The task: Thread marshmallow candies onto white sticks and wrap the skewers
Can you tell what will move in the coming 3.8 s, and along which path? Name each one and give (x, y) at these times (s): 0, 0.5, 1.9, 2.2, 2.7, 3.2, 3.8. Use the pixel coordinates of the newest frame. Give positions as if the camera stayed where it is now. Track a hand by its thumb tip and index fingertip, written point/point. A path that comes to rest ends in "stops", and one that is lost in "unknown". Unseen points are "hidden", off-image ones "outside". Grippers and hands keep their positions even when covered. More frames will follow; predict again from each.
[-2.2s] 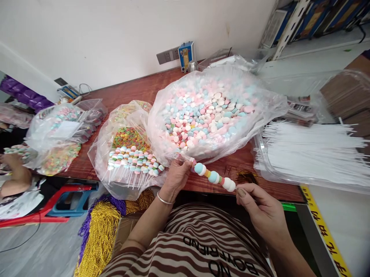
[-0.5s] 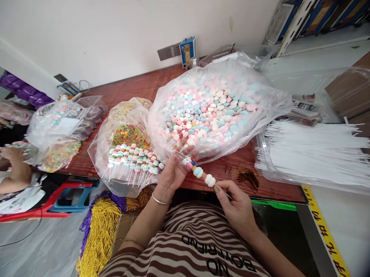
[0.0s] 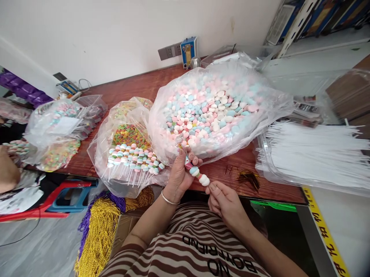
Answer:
clear printed candy wrapper: (184, 152) (184, 153) (183, 155) (183, 154) (183, 155) (185, 154) (180, 159)
right hand: (210, 184)/(207, 195) (210, 187)/(204, 181) (212, 179)/(209, 188) (208, 180)/(203, 190) (209, 185)/(205, 182) (207, 180)/(206, 189) (207, 179)/(205, 181)

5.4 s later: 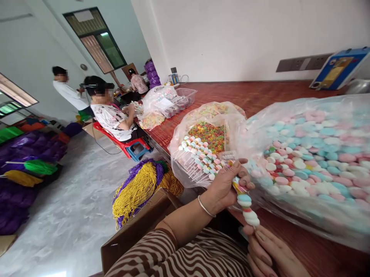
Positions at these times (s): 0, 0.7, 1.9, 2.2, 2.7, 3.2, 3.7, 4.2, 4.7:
marshmallow candy skewer: (245, 202) (247, 195) (271, 182) (289, 200) (272, 188) (258, 190) (268, 190) (262, 192) (268, 200)
clear printed candy wrapper: (234, 174) (235, 174) (282, 158) (317, 185) (264, 159) (254, 171) (268, 164) (254, 170) (253, 169)
left hand: (240, 160)/(245, 161) (232, 161)/(249, 168) (276, 194)/(277, 186) (284, 212)/(284, 190) (275, 192)/(269, 179) (255, 162)/(259, 171) (251, 159)/(269, 164) (254, 152)/(262, 162) (259, 159)/(273, 175)
right hand: (252, 227)/(243, 233) (263, 217)/(254, 225) (286, 213)/(278, 211) (316, 196)/(302, 185) (271, 216)/(255, 217) (268, 217)/(252, 216) (283, 225)/(270, 214) (270, 215)/(256, 219) (276, 222)/(263, 231)

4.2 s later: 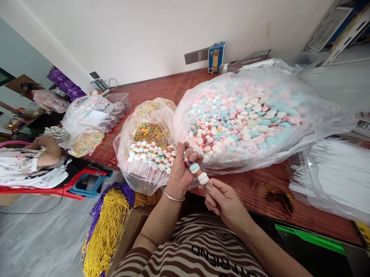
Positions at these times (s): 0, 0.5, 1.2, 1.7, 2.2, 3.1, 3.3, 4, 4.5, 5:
marshmallow candy skewer: (195, 169) (199, 174) (200, 169) (201, 168) (206, 167) (200, 170) (202, 181) (205, 195) (208, 192) (207, 190)
clear printed candy wrapper: (185, 155) (182, 156) (190, 155) (189, 154) (189, 148) (185, 153) (190, 159) (200, 168) (204, 177) (200, 173)
left hand: (180, 140)/(187, 146) (183, 145)/(195, 153) (192, 148)/(195, 146) (196, 152)/(200, 158) (188, 153)/(204, 146) (191, 142)/(195, 148) (197, 146)/(201, 155) (207, 162)/(211, 173) (209, 167)/(214, 177) (201, 168)/(208, 179)
right hand: (206, 183)/(200, 192) (209, 188)/(204, 200) (208, 187)/(206, 193) (209, 185)/(204, 182) (217, 182)/(211, 190) (214, 182)/(211, 181) (211, 180)/(203, 173) (210, 192)/(206, 194) (216, 192)/(213, 193) (218, 208)/(220, 207)

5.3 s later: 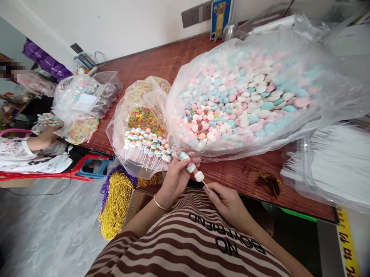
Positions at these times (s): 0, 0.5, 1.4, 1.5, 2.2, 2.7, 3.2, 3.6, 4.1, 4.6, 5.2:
marshmallow candy skewer: (192, 168) (197, 161) (189, 154) (190, 156) (193, 155) (199, 148) (200, 151) (200, 145) (210, 147) (218, 146) (199, 143)
clear printed candy wrapper: (182, 155) (182, 146) (181, 147) (181, 147) (187, 149) (195, 142) (195, 142) (197, 139) (210, 139) (222, 140) (196, 136)
left hand: (190, 160)/(187, 151) (181, 137)/(190, 144) (184, 134)/(186, 134) (186, 134)/(189, 136) (193, 139)/(194, 141) (203, 146)/(211, 151) (201, 150)/(209, 151) (207, 146)/(217, 146) (215, 161)/(217, 153) (215, 156)/(212, 148) (213, 152)/(206, 149)
right hand: (207, 190)/(205, 194) (211, 172)/(208, 183) (206, 171)/(202, 168) (205, 174)/(202, 174) (206, 172)/(201, 168) (208, 166)/(204, 166) (211, 170)/(200, 176) (212, 166)/(208, 163) (219, 157)/(215, 156) (215, 162)/(211, 162) (209, 165)/(206, 167)

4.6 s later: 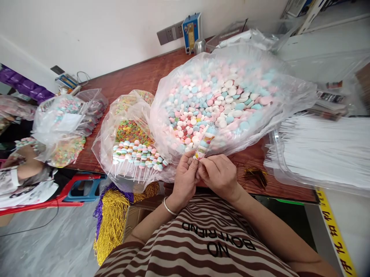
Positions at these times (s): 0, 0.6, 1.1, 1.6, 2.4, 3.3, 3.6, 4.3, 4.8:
marshmallow candy skewer: (202, 149) (184, 148) (182, 152) (189, 155) (191, 152) (192, 154) (192, 154) (189, 153) (187, 152)
clear printed candy wrapper: (204, 143) (180, 142) (177, 148) (187, 146) (189, 144) (191, 145) (191, 146) (186, 146) (182, 146)
left hand: (199, 159)/(197, 152) (197, 156)/(191, 153) (182, 150)/(188, 143) (192, 155)/(198, 152) (197, 149)/(196, 150) (193, 149)/(195, 154) (195, 150)/(195, 155) (187, 146)/(191, 151) (190, 149)/(192, 147)
right hand: (200, 164)/(197, 165) (197, 169)/(195, 171) (199, 165)/(194, 174) (198, 162)/(194, 162) (200, 162)/(196, 162) (198, 162)/(200, 169) (198, 164)/(198, 167) (197, 169)/(201, 170) (201, 172)/(197, 168)

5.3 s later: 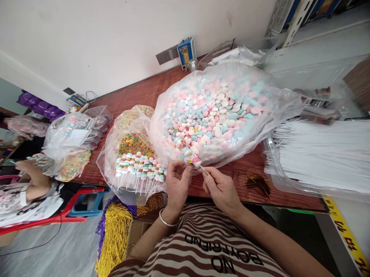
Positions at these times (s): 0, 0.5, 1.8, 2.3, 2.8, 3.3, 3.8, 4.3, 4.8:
marshmallow candy skewer: (190, 156) (190, 158) (188, 156) (191, 162) (191, 161) (200, 157) (209, 157) (201, 158) (199, 155)
clear printed candy wrapper: (186, 152) (187, 154) (184, 151) (187, 159) (188, 157) (201, 150) (212, 150) (199, 153) (198, 149)
left hand: (191, 166)/(185, 163) (191, 168)/(190, 164) (194, 163)/(199, 160) (203, 171)/(209, 166) (202, 168)/(205, 167) (204, 166)/(204, 165) (206, 171)/(207, 162) (206, 171)/(206, 164) (201, 167)/(208, 161)
right hand: (203, 173)/(197, 175) (203, 178)/(197, 173) (201, 173)/(198, 176) (204, 175)/(199, 175) (204, 172)/(205, 166) (203, 172)/(200, 174) (204, 167)/(204, 169) (208, 166)/(207, 173) (206, 169)/(206, 175)

